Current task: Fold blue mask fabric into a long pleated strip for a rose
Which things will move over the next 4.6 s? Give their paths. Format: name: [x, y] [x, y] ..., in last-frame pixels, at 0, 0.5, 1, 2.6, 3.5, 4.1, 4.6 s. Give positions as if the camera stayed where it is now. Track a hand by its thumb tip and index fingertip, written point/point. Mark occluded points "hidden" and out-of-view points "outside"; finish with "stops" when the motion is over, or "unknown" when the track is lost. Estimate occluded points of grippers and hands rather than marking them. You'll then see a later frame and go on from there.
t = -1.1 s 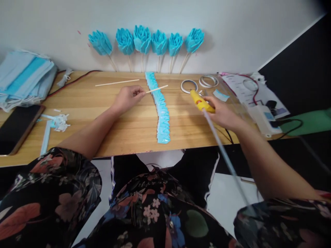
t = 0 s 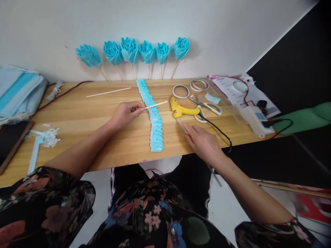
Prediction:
thin wooden stick: [149, 107] [149, 106] [146, 104] [143, 106] [141, 104] [140, 99] [140, 99]
left hand: [145, 110]/[143, 113] [144, 109]/[142, 113] [142, 108]/[140, 113] [140, 108]/[140, 111] [138, 105]/[139, 109] [137, 104]/[139, 104] [138, 103]/[138, 105]
right hand: [188, 136]/[182, 125] [214, 113]/[209, 109] [213, 104]/[210, 104] unknown

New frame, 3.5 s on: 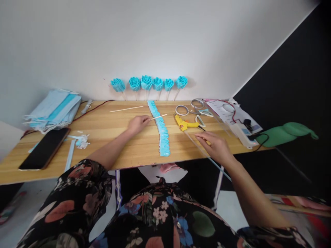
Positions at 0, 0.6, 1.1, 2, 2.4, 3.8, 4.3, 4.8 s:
thin wooden stick: [154, 118] [153, 116] [153, 116] [153, 116] [152, 116] [128, 110] [125, 112] [125, 112]
small piece of blue and white mask fabric: [204, 112] [204, 112] [204, 112] [204, 112] [204, 112] [216, 121] [172, 130] [162, 118]
left hand: [150, 119]/[150, 122] [149, 118]/[150, 119] [150, 118]/[150, 119] [150, 118]/[150, 119] [150, 118]/[150, 120] [126, 110]/[127, 112] [159, 111]/[164, 119] [160, 118]/[158, 124]
right hand: [198, 138]/[191, 135] [186, 143]/[179, 141] [203, 128]/[198, 124] [200, 123]/[196, 119] [215, 109]/[211, 109] [224, 114]/[222, 110] [178, 123]/[175, 119] [169, 117]/[167, 110]

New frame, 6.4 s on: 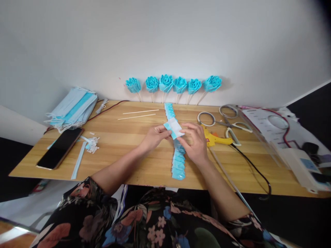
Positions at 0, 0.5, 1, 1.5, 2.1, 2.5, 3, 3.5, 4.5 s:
small piece of blue and white mask fabric: [174, 128] [175, 127] [175, 129] [172, 130] [180, 129] [180, 131] [179, 141] [178, 141] [176, 137]
left hand: [173, 132]/[174, 131] [176, 133]/[177, 133] [175, 135]/[177, 135] [176, 135]/[176, 125] [178, 134]/[178, 128] [178, 134]/[174, 141] [179, 137]/[174, 144] [179, 134]/[173, 143] [176, 132]/[174, 137]
right hand: [178, 136]/[178, 133] [180, 135]/[180, 135] [183, 134]/[183, 135] [182, 134]/[182, 124] [179, 138]/[178, 125] [179, 136]/[179, 126] [181, 135]/[181, 133] [183, 137]/[180, 138] [180, 133]/[181, 137]

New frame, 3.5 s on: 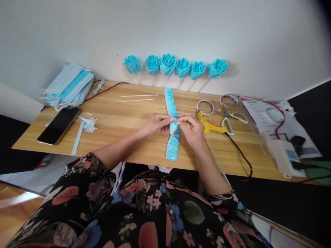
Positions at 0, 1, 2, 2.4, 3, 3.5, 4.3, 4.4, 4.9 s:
small piece of blue and white mask fabric: [174, 126] [173, 122] [172, 124] [170, 118] [172, 115] [175, 117] [177, 120] [176, 118] [176, 117]
left hand: [176, 119]/[170, 128] [174, 117]/[171, 122] [173, 119]/[173, 122] [169, 113]/[169, 116] [171, 114]/[171, 117] [175, 118]/[174, 122] [175, 122]/[173, 128] stops
right hand: [180, 122]/[176, 123] [178, 118]/[178, 122] [176, 121]/[181, 115] [173, 127]/[170, 118] [172, 122]/[172, 123] [178, 118]/[179, 120] [179, 119]/[182, 117] [178, 119]/[181, 114] [178, 119]/[180, 112]

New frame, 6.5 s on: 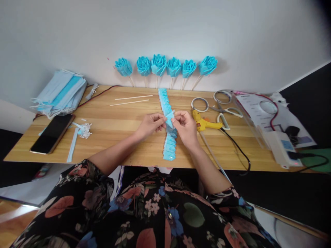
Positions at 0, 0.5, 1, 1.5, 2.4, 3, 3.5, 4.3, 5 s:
left hand: [168, 118]/[165, 123] [168, 118]/[164, 122] [167, 116]/[163, 121] [168, 118]/[164, 122] [171, 125]/[164, 128] [168, 126]/[164, 128] [169, 127]/[165, 129] [171, 123]/[166, 125] [169, 122]/[164, 124]
right hand: [172, 119]/[175, 116] [174, 118]/[172, 114] [169, 122]/[168, 122] [170, 121]/[172, 121] [168, 122]/[167, 117] [171, 120]/[170, 120] [170, 122]/[169, 121] [173, 121]/[166, 122] [170, 121]/[172, 126]

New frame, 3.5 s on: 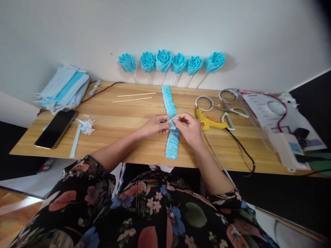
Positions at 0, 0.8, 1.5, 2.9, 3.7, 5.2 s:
small piece of blue and white mask fabric: [172, 123] [172, 122] [171, 120] [166, 114] [167, 116] [173, 122]
left hand: [172, 125]/[168, 127] [174, 122]/[169, 123] [173, 120]/[167, 122] [169, 115]/[164, 119] [171, 116]/[165, 121] [173, 123]/[169, 126]
right hand: [173, 120]/[173, 119] [177, 119]/[169, 120] [173, 119]/[175, 124] outside/[239, 237] [220, 107]/[217, 106] [187, 125]/[181, 122]

